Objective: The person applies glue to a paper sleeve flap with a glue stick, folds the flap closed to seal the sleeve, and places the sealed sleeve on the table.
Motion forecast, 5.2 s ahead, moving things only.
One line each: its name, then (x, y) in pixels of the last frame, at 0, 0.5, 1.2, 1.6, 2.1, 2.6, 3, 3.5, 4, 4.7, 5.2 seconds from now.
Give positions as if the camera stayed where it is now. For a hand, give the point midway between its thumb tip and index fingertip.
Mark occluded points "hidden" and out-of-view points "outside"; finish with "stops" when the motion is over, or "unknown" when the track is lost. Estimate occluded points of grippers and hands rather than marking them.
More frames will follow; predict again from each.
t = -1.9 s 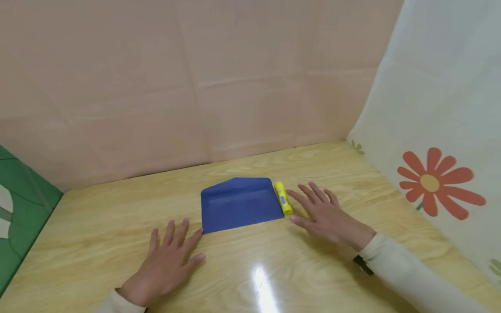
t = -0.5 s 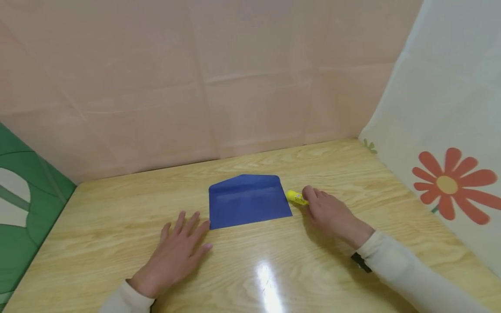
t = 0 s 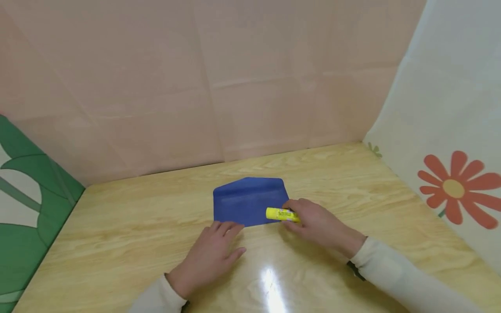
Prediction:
yellow glue stick: (283, 215) (269, 231) (266, 238) stops
yellow glue stick cap: (271, 213) (256, 232) (253, 241) (251, 241) (251, 241) (250, 241) (250, 241) (251, 242) stops
left hand: (253, 237) (268, 230) (266, 242) (265, 244) (266, 247) (265, 244) (265, 243) (265, 247) (266, 243) (266, 242) (265, 247)
right hand: (292, 219) (276, 235) (271, 240) (271, 241) (271, 241) (272, 240) (272, 239) (273, 242) stops

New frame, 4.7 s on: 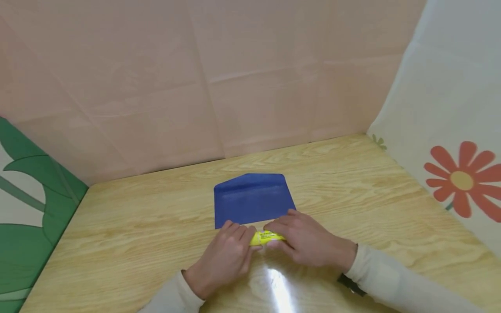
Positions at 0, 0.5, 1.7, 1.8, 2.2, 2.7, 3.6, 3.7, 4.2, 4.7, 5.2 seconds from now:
yellow glue stick: (269, 237) (268, 236) (274, 234) (273, 234) (273, 236) (269, 240) (281, 233) (280, 233) stops
yellow glue stick cap: (254, 239) (254, 239) (254, 237) (253, 235) (253, 237) (248, 242) (232, 233) (227, 229) (203, 218) stops
left hand: (265, 239) (265, 244) (266, 236) (264, 235) (262, 237) (256, 243) (246, 235) (241, 230) (215, 218) (211, 220) (217, 217)
right hand: (275, 239) (275, 238) (276, 240) (276, 239) (275, 238) (271, 243) (285, 238) stops

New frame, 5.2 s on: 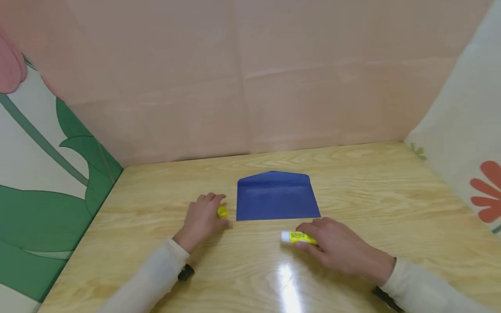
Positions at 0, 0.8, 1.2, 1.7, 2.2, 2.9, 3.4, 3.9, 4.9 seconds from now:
yellow glue stick: (300, 237) (293, 232) (288, 230) (283, 233) (279, 235) (279, 236) (278, 232) stops
left hand: (238, 211) (283, 234) (293, 234) (288, 236) (280, 240) stops
right hand: (305, 239) (303, 235) (296, 232) (296, 236) (302, 238) (304, 238) (302, 237) (303, 236) (303, 231)

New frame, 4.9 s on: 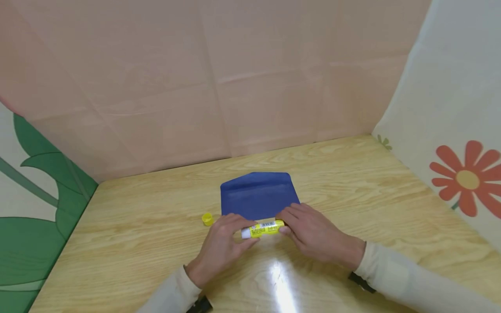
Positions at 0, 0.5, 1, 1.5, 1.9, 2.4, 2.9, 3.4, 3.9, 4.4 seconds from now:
right hand: (287, 227) (297, 230) (287, 226) (286, 228) (286, 230) (286, 231) (290, 230) (291, 228) (283, 226) (284, 228)

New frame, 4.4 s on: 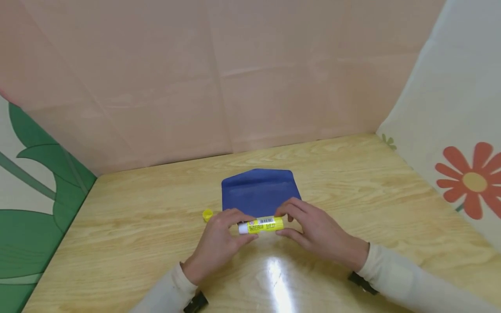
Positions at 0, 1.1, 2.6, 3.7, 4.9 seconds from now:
yellow glue stick: (261, 225) (264, 229) (275, 237) (256, 197) (226, 185)
left hand: (267, 231) (269, 234) (282, 243) (254, 228) (253, 229)
right hand: (286, 227) (293, 230) (280, 245) (262, 198) (237, 192)

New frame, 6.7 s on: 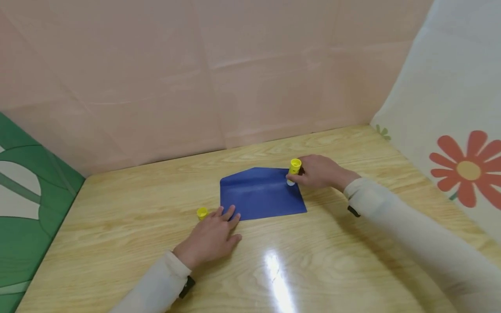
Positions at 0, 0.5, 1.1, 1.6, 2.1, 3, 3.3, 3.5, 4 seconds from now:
yellow glue stick: (294, 171) (295, 171) (271, 175) (241, 177) (220, 181) (241, 180) (263, 176) (278, 174) (297, 171)
right hand: (305, 179) (307, 180) (282, 183) (252, 185) (231, 188) (252, 187) (274, 184) (289, 183) (308, 181)

